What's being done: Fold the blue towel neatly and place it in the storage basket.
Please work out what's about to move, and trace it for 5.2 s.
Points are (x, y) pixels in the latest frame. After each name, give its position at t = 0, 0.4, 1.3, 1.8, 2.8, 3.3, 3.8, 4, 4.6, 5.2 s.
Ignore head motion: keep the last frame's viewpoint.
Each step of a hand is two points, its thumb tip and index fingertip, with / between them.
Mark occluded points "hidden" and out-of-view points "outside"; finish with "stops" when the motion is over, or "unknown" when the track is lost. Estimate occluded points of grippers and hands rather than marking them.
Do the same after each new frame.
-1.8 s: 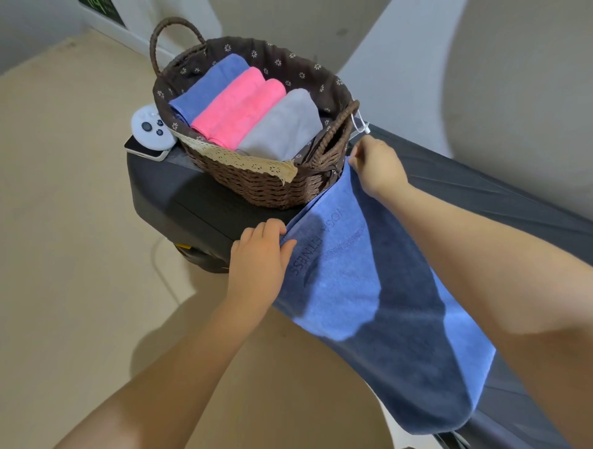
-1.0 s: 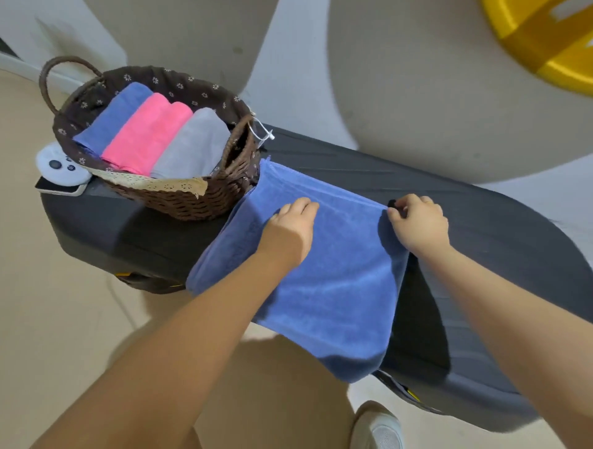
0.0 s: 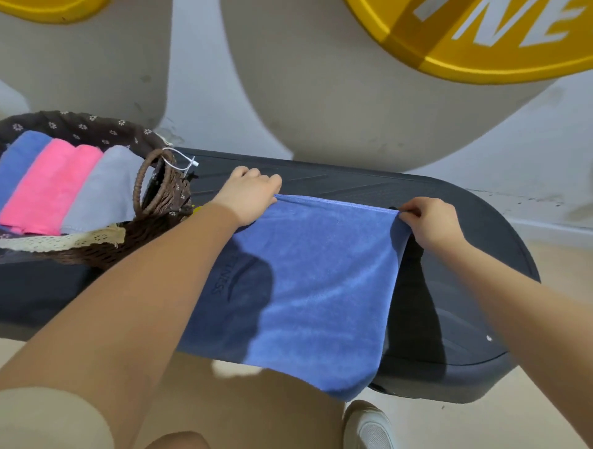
blue microfiber towel: (306, 287) (363, 262) (376, 243) (379, 242) (386, 272) (365, 284) (361, 278) (365, 282) (370, 274) (363, 273)
left hand: (273, 188)/(268, 190) (313, 159)/(308, 162) (297, 271)/(271, 261) (279, 270)/(266, 272) (285, 298)/(271, 296) (257, 302)/(244, 307) (245, 311)/(238, 310) (257, 284)/(239, 276) (278, 255)/(267, 242) (280, 284)/(250, 270)
right hand: (405, 211)/(400, 209) (477, 185)/(468, 175) (448, 314)/(450, 291) (474, 320)/(471, 314) (474, 379)/(477, 381) (300, 240)/(283, 233) (308, 206)/(290, 200) (315, 193)/(298, 187) (314, 180)/(303, 162) (430, 303)/(448, 271)

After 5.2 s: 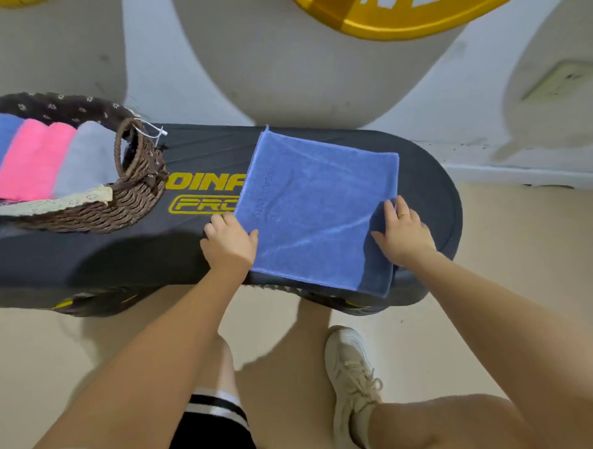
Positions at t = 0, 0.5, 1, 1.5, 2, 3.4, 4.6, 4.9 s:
blue microfiber towel: (320, 211) (317, 211) (327, 224) (324, 220) (331, 217) (334, 202) stops
left hand: (252, 227)/(226, 220) (241, 232)/(223, 241) (238, 235)/(253, 234) (231, 251)/(238, 229) (250, 222)/(250, 225) (272, 149)/(262, 151) (324, 221)/(300, 165) (350, 222)/(334, 177)
right hand: (374, 228)/(388, 203) (380, 275)/(387, 265) (404, 274)/(407, 277) (398, 292)/(385, 279) (429, 264)/(418, 273) (404, 178)/(404, 188) (396, 203)/(414, 181) (398, 212)/(412, 212)

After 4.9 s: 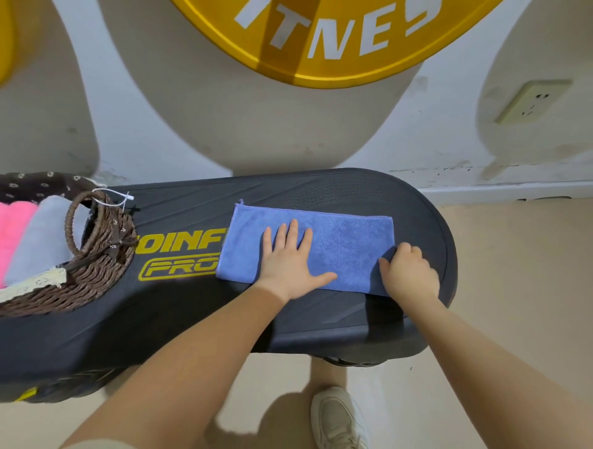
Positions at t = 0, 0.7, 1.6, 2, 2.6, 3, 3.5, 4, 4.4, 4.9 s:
blue microfiber towel: (310, 250) (337, 249) (301, 249) (302, 250) (300, 254) (302, 252) (285, 251) (270, 248) stops
left hand: (332, 271)/(311, 223) (386, 262)/(367, 225) (268, 249)/(261, 208) (305, 251)/(303, 221) (310, 274)/(297, 222) (311, 270)/(290, 221) (291, 254)/(298, 250) (258, 241)/(256, 231) (273, 273)/(260, 227) (280, 286)/(259, 225)
right hand: (383, 254)/(399, 251) (402, 230)/(396, 219) (304, 266)/(319, 230) (308, 276)/(317, 232) (311, 219)/(322, 195) (328, 263)/(343, 244) (290, 257)/(299, 245) (271, 268)/(267, 260) (267, 275)/(274, 232) (268, 224)/(284, 200)

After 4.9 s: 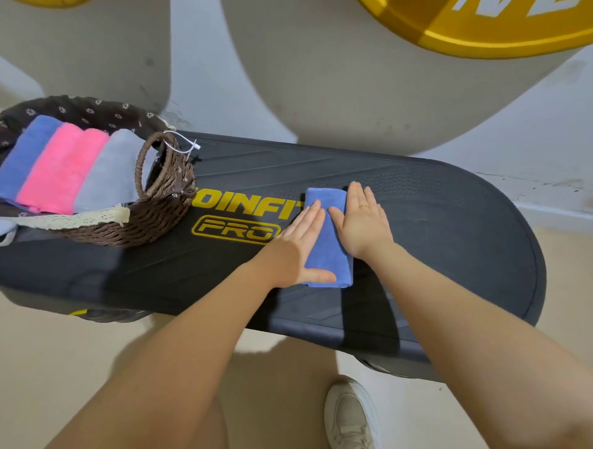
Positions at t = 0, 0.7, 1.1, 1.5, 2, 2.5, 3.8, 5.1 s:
blue microfiber towel: (327, 237) (315, 230) (322, 239) (255, 211) (44, 111) (121, 155) (137, 175) (139, 178)
left hand: (333, 277)/(323, 205) (320, 293)/(296, 212) (307, 259)/(301, 208) (237, 230)/(240, 188) (53, 150)/(12, 123) (108, 176)/(81, 152) (128, 191)/(116, 198) (135, 200)/(59, 154)
right hand: (332, 206)/(354, 183) (300, 253)/(322, 251) (331, 266)/(332, 236) (287, 205)/(252, 181) (50, 77)/(32, 46) (146, 134)/(118, 121) (133, 163)/(113, 162) (111, 194)/(102, 138)

